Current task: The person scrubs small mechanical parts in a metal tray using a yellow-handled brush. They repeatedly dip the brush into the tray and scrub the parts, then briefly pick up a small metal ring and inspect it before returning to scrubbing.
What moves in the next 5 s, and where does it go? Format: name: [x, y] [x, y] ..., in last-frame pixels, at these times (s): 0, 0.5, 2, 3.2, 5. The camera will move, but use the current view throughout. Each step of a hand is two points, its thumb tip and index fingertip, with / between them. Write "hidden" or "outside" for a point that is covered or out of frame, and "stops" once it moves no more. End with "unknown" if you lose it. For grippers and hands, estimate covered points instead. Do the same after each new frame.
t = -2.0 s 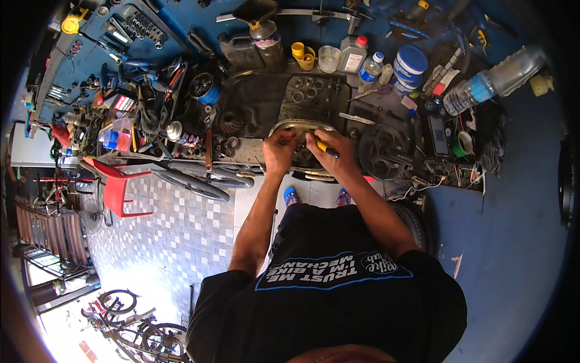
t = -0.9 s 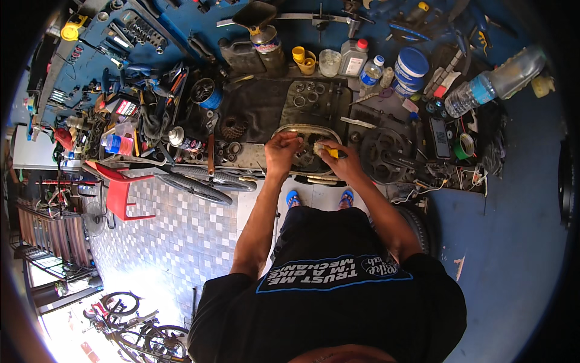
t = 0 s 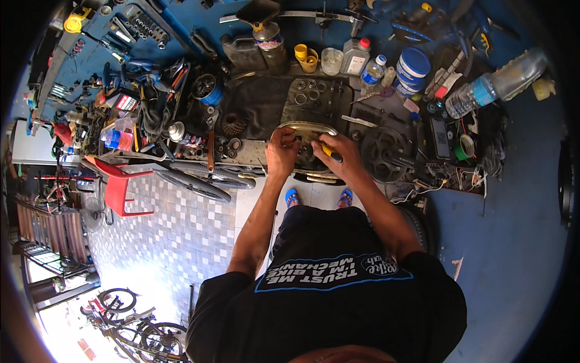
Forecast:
left hand: [296, 141]/[289, 131] [299, 138]/[293, 128] [297, 142]/[293, 133] [303, 135]/[300, 125] [302, 136]/[298, 130]
right hand: [313, 148]/[318, 142] [312, 144]/[320, 143] [318, 142]/[321, 135] [321, 146]/[324, 141] [323, 156]/[329, 149]

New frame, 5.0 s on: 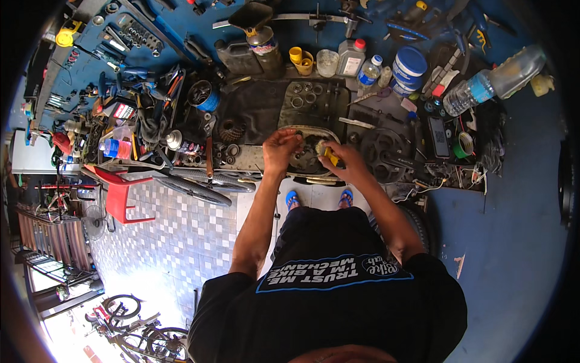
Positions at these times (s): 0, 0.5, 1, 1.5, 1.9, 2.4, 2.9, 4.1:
yellow-handled brush: [329, 154] [324, 145] [322, 144] [323, 146] [327, 154] [330, 144] [328, 146] [324, 146]
right hand: [321, 157]/[326, 150] [313, 146]/[315, 137] [310, 147]/[315, 139] [313, 147]/[318, 139] [319, 159]/[323, 144] [314, 141]/[316, 135] [312, 144]/[316, 139] [310, 142]/[315, 140]

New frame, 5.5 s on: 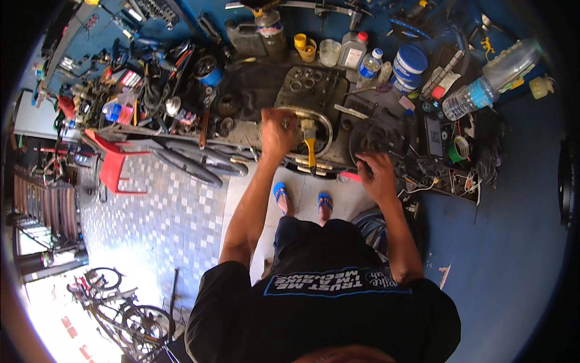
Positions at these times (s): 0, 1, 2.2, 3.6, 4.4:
small dark metal ring: [285, 124] [201, 273] [219, 270] [213, 274] [214, 273]
metal air blow gun with hose: [254, 154] [268, 140] [217, 283] [213, 284] [210, 282]
left hand: [293, 124]/[292, 114] [203, 273]/[203, 271] [214, 269]/[216, 268] [216, 275]/[214, 272] [218, 273]/[216, 270]
right hand: [359, 161]/[358, 153] [252, 150]/[268, 144] [225, 278]/[223, 269] [217, 279]/[218, 270] [211, 276]/[212, 267]

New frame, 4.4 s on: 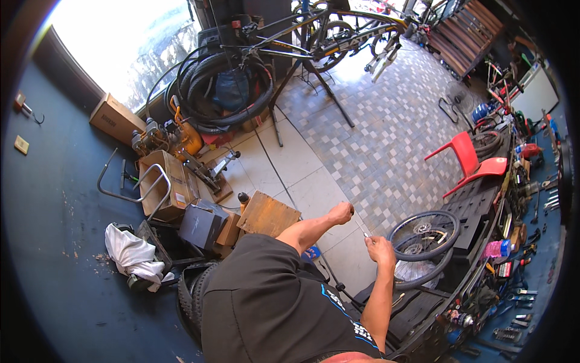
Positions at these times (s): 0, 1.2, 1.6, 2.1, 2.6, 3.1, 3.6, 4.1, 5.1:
small dark metal ring: [352, 210] [356, 211] [355, 203] [358, 207] [354, 206] [354, 208] [381, 242] [410, 319] [420, 352]
metal air blow gun with hose: [366, 234] [368, 236] [380, 235] [381, 236] [380, 239] [380, 240] [394, 299] [386, 349] [408, 355]
left hand: [349, 215]/[351, 214] [355, 210]/[357, 209] [353, 201]/[356, 198] [358, 204]/[360, 203] [355, 208]/[360, 204] [355, 211]/[360, 207] [378, 244]/[383, 238] [407, 317]/[412, 318] [420, 352]/[420, 353]
right hand: [368, 238]/[370, 240] [367, 239]/[369, 242] [368, 238]/[369, 241] [367, 238]/[369, 242] [366, 242]/[368, 245] [366, 240]/[367, 245] [377, 299]/[389, 294] [375, 334]/[382, 335] [373, 338]/[371, 337]

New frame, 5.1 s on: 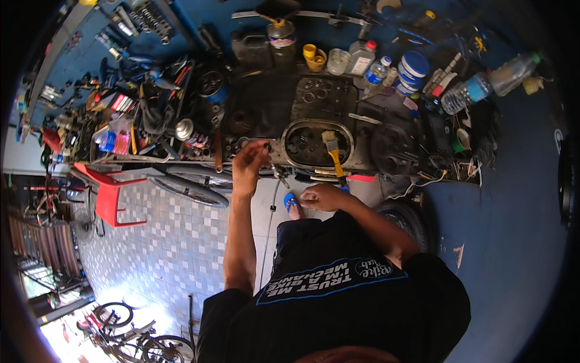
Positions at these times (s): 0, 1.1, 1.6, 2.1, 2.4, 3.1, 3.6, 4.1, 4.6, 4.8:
yellow-handled brush: [334, 152] [331, 150] [341, 132] [344, 139] [344, 141] [345, 130] [346, 142] [343, 144] [350, 139] [336, 135]
left hand: [267, 150]/[268, 142] [304, 132]/[303, 125] [311, 154]/[310, 140] [314, 152]/[311, 142] [302, 134]/[304, 132] [302, 129]/[304, 124] [303, 132]/[304, 128] [305, 133]/[308, 134] [308, 134]/[311, 127] [307, 136]/[310, 129]
right hand: [302, 204]/[302, 196] [331, 179]/[337, 157] [350, 143]/[351, 133] [352, 148]/[354, 139] [342, 147]/[346, 139] [332, 130]/[331, 129] [332, 143]/[331, 135] [334, 151]/[330, 140] [342, 143]/[342, 135] [329, 135]/[327, 131]

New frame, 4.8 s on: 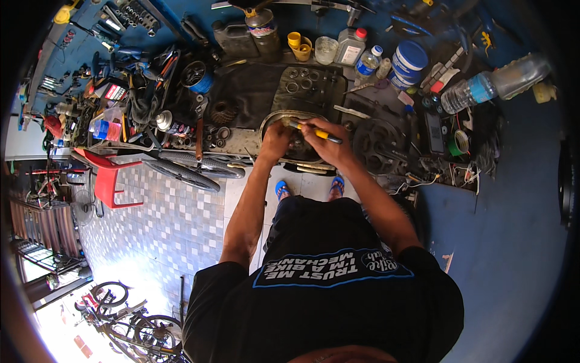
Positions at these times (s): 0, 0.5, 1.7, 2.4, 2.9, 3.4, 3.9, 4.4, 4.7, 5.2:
yellow-handled brush: [314, 130] [324, 132] [319, 127] [329, 141] [326, 133] [325, 129] [330, 133] [322, 127] [325, 137] [324, 121]
left hand: [290, 128]/[294, 120] [288, 120]/[292, 113] [290, 125]/[295, 119] [291, 124]/[296, 119] [284, 124]/[284, 118] [280, 121]/[286, 121] [289, 124]/[294, 119] [290, 124]/[290, 117] [285, 126]/[287, 118] [284, 119]/[285, 113]
right hand: [307, 128]/[307, 124] [313, 126]/[313, 130] [310, 122]/[314, 123] [321, 142]/[323, 133] [310, 133]/[310, 130] [311, 130]/[310, 126] [321, 131]/[326, 128] [309, 125]/[312, 121] [318, 138]/[323, 133] [306, 116]/[309, 118]

